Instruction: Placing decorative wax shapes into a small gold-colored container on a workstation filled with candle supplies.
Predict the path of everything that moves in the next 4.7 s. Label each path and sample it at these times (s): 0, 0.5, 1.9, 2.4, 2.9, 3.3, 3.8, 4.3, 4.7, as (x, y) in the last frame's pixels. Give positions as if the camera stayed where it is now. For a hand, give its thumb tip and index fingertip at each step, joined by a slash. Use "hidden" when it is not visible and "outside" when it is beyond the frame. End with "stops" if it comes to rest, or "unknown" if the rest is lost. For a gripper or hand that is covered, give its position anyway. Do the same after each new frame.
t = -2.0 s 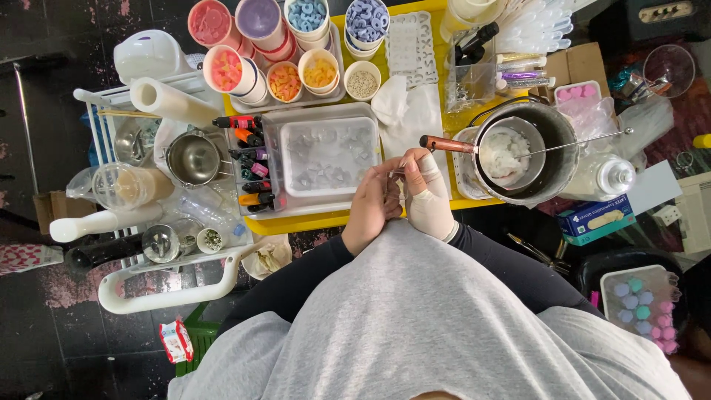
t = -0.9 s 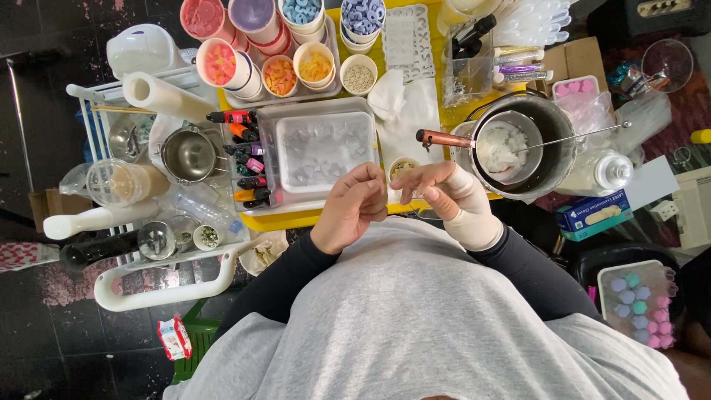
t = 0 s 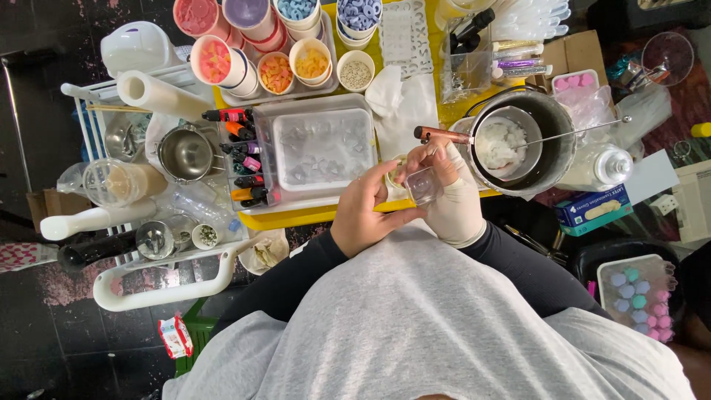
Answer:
small clear plastic mold: (422, 186) (402, 192) (400, 200) (398, 201) (395, 194) (394, 195) (389, 192) (362, 207) hidden
left hand: (422, 218)/(396, 164) (405, 207)/(393, 178) (405, 220)/(389, 207) (408, 222)/(396, 203) (400, 212)/(386, 192) (399, 210)/(387, 188) (395, 208)/(383, 187) (369, 214)/(356, 176) (350, 192)/(334, 167)
right hand: (443, 153)/(429, 159) (415, 184)/(425, 179) (407, 207)/(409, 201) (405, 211)/(412, 199) (405, 211)/(407, 194) (397, 205)/(398, 192) (397, 200)/(397, 191) (381, 214)/(382, 207) (384, 199)/(386, 193)

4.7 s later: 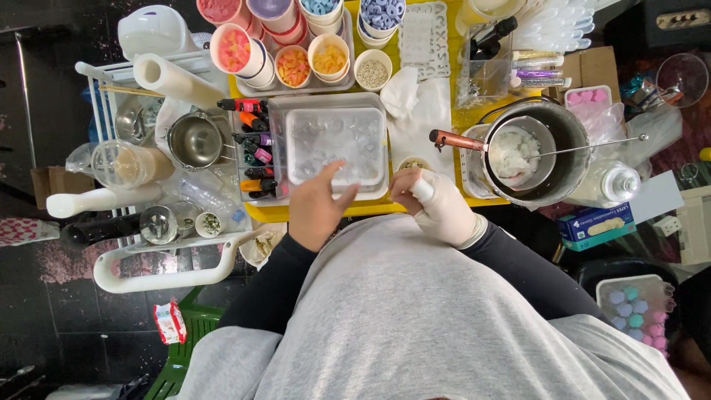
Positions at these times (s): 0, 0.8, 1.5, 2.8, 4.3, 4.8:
small clear plastic mold: hidden hidden hidden (350, 196) (371, 195) (368, 191)
left hand: (360, 189)/(345, 162) (356, 152)/(345, 135) (390, 141)/(389, 135) (340, 175)/(354, 176) (366, 173)/(379, 196) (362, 172)/(376, 193)
right hand: (395, 198)/(397, 192) (396, 175)/(400, 169) (412, 190)/(418, 186) (366, 179)/(367, 174) (403, 184)/(405, 177) (423, 174)/(419, 164)

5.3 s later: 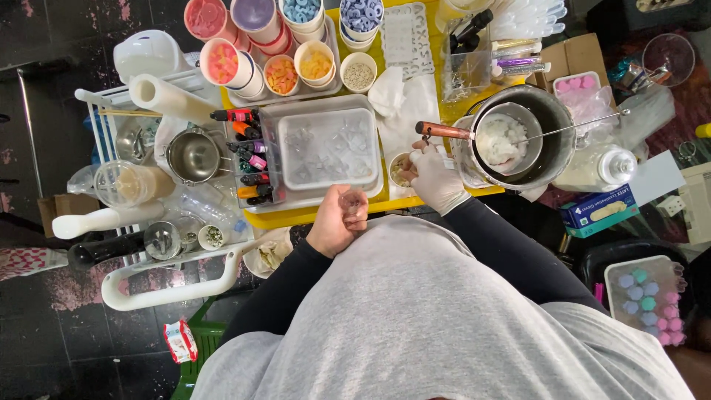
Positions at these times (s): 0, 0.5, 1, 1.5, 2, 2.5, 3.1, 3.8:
small clear plastic mold: (351, 203) (382, 187) (389, 206) (386, 198) (380, 195) (377, 199) (377, 194) (383, 194)
small cream wax decoration: hidden (401, 180) (405, 196) (402, 185) (379, 199) (381, 202) (374, 197) hidden
left hand: (346, 184)/(360, 201) (393, 181)/(393, 185) (397, 193)/(400, 202) (394, 189)/(397, 196) (364, 162)/(380, 180) (362, 166)/(383, 182) (357, 165)/(385, 192) (365, 162)/(396, 191)
right hand: (406, 175)/(411, 165) (408, 185)/(412, 178) (406, 203)/(413, 194) (414, 187)/(415, 184) (404, 189)/(409, 185) (390, 207)/(391, 198) (393, 201)/(398, 195) (390, 205)/(392, 196)

